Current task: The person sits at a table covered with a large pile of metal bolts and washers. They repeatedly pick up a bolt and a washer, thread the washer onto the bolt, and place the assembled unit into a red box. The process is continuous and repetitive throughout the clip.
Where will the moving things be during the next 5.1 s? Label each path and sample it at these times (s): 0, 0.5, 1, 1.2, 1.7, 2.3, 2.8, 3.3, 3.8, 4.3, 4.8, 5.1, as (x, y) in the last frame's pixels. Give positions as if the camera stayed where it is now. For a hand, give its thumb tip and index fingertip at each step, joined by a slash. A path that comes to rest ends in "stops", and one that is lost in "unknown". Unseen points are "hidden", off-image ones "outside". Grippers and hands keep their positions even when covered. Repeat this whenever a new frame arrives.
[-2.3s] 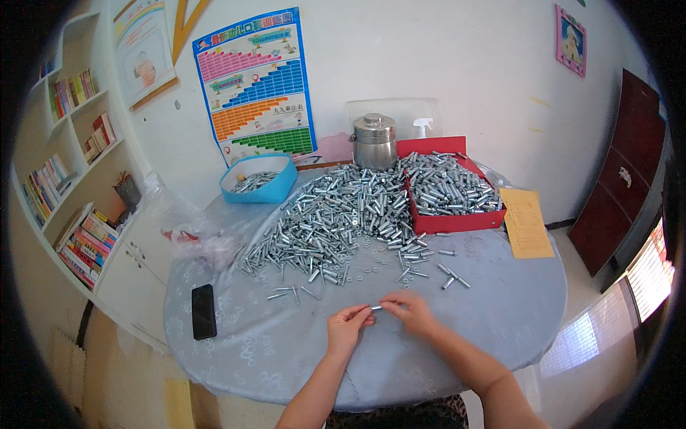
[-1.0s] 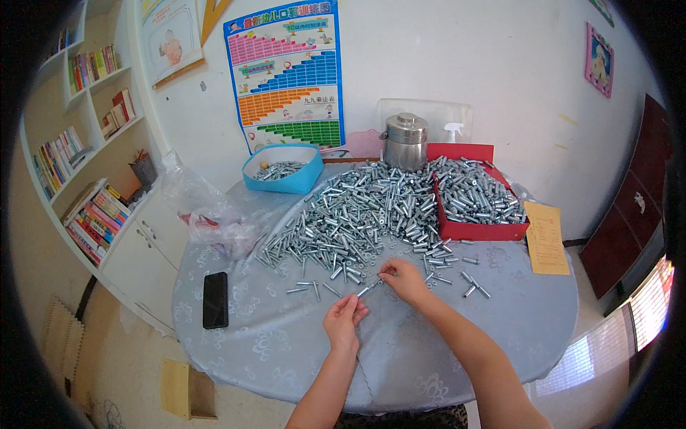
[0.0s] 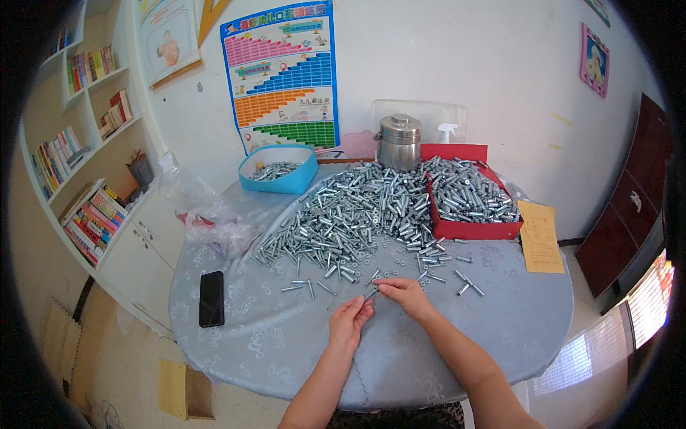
small metal nut: hidden hidden hidden hidden hidden (396, 281) (381, 283) (382, 291) (387, 297) (380, 290) (377, 292) (383, 293)
right hand: (381, 288)/(376, 284) (397, 279)/(396, 274) (389, 286)/(389, 284) (385, 287)/(382, 285) (398, 278)/(398, 270) (399, 286)/(400, 280) (386, 292)/(381, 282) (385, 295)/(380, 284) (389, 291)/(387, 298) (391, 284)/(383, 293) (391, 286)/(383, 293) (387, 290)/(382, 291)

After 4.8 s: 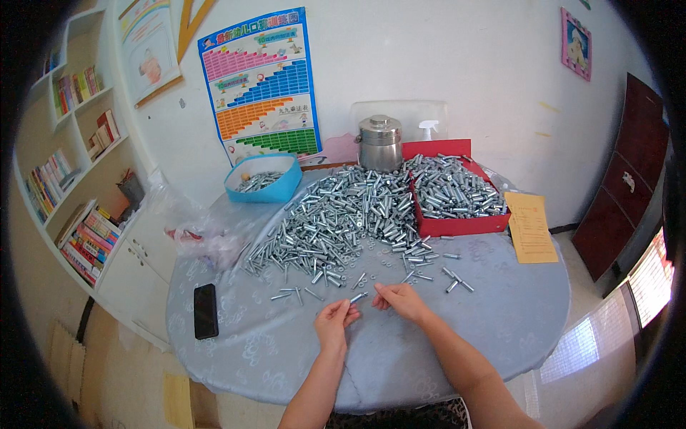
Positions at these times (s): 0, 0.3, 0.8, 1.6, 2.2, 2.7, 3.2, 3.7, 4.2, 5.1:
silver bolt with sleeve: (357, 298) (363, 298) (453, 195) hidden hidden hidden hidden hidden hidden hidden
silver metal sleeve: (424, 278) (424, 278) (424, 278) (424, 278) (424, 278) (425, 277) (375, 301) (382, 297) (376, 304) (372, 303)
left hand: (346, 302)/(347, 301) (353, 304)/(351, 298) (355, 302)/(352, 294) (348, 302)/(349, 296) (350, 301)/(351, 297) (357, 304)/(359, 300) (359, 304)/(364, 299) (370, 307)/(374, 307) (364, 305)/(371, 311) (363, 305)/(365, 306)
right hand: (377, 288)/(370, 295) (373, 292)/(369, 293) (452, 196)/(459, 193) (433, 258)/(431, 255) (432, 268)/(435, 260) (425, 280)/(427, 273) (377, 306)/(378, 299) (386, 299)/(384, 289) (378, 308)/(378, 296) (382, 299)/(380, 297)

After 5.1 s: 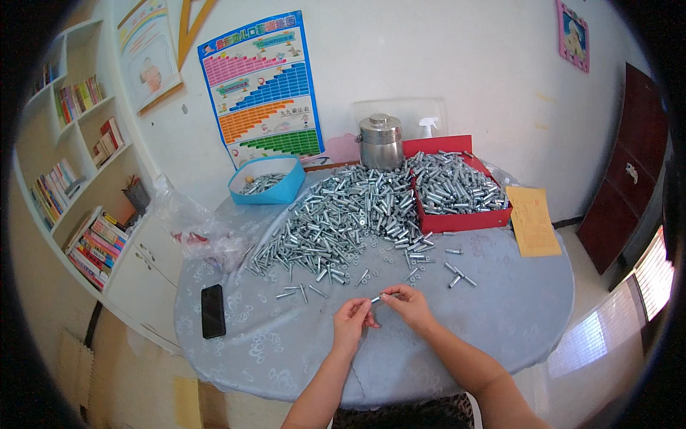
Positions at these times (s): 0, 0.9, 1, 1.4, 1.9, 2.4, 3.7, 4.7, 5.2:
silver threaded bolt: (373, 300) (361, 295) stops
silver metal sleeve: (375, 299) (361, 295) stops
small metal washer: hidden (391, 276) (391, 276) (390, 276) (380, 282) (368, 293) hidden hidden hidden
small metal nut: hidden hidden hidden hidden hidden hidden hidden (377, 272) (371, 287)
left hand: (367, 302)/(369, 302) (355, 298)/(358, 299) (354, 297)/(357, 299) (355, 298)/(357, 300) (355, 298)/(358, 300) (353, 298)/(358, 304) stops
right hand: (385, 295)/(383, 294) (398, 292)/(393, 287) (404, 286)/(400, 281) (392, 278)/(396, 273) (382, 283)/(384, 281) (373, 294)/(373, 291) (379, 280)/(381, 278) (379, 279)/(380, 270) (377, 293)/(373, 285)

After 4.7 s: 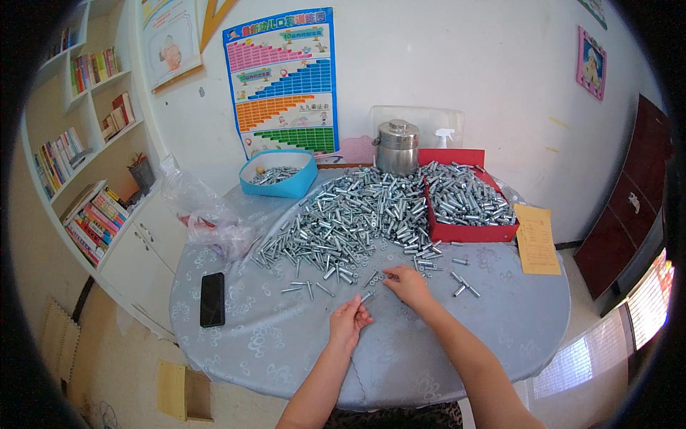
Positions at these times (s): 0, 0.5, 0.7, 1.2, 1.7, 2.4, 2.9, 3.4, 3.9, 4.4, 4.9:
silver threaded bolt: (366, 297) (367, 298) (372, 301) (377, 306) (374, 302) (393, 280) (502, 209) hidden hidden hidden hidden
silver metal sleeve: (366, 297) (367, 298) (372, 301) (377, 306) (373, 302) (393, 280) (502, 209) hidden hidden hidden hidden
silver metal sleeve: (456, 277) (456, 277) (456, 277) (456, 277) (456, 277) (456, 277) (456, 277) (456, 277) (444, 275) (435, 283) (429, 290)
small metal nut: (384, 276) (379, 289) (381, 297) (385, 304) (380, 299) (400, 281) hidden hidden hidden hidden hidden
left hand: (356, 296)/(360, 305) (358, 297)/(362, 307) (363, 298)/(366, 308) (368, 301)/(372, 312) (363, 299)/(367, 311) (371, 302)/(369, 291) (368, 299)/(368, 292) (364, 301)/(364, 294) (386, 312)/(383, 305) (413, 279)/(410, 276) (405, 274)/(401, 272)
right hand: (385, 282)/(387, 273) (384, 296)/(381, 287) (387, 301)/(384, 292) (391, 303)/(391, 302) (394, 295)/(387, 301) (406, 278)/(400, 278) (496, 206)/(498, 202) (482, 233)/(481, 229) (436, 278)/(439, 274) (444, 273)/(444, 270) (443, 273)/(443, 269)

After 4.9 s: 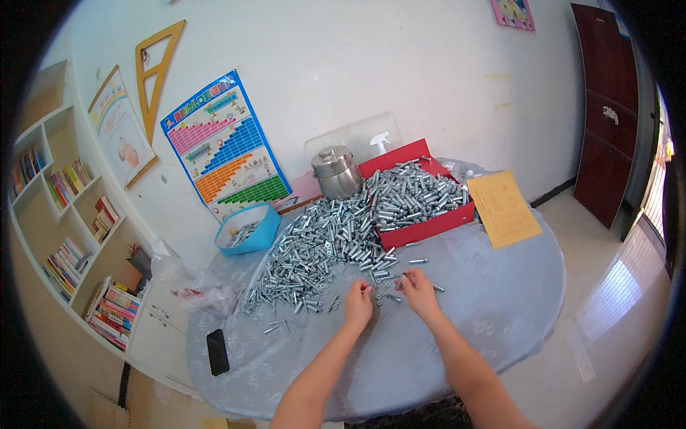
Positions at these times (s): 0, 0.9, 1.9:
silver threaded bolt: (372, 287) (346, 326) (336, 321)
silver metal sleeve: (393, 298) (365, 314) (340, 320)
left hand: (369, 289)/(366, 287) (337, 330)/(337, 326) (331, 327)/(333, 323)
right hand: (402, 278)/(403, 274) (368, 319)/(368, 308) (363, 291)/(362, 286)

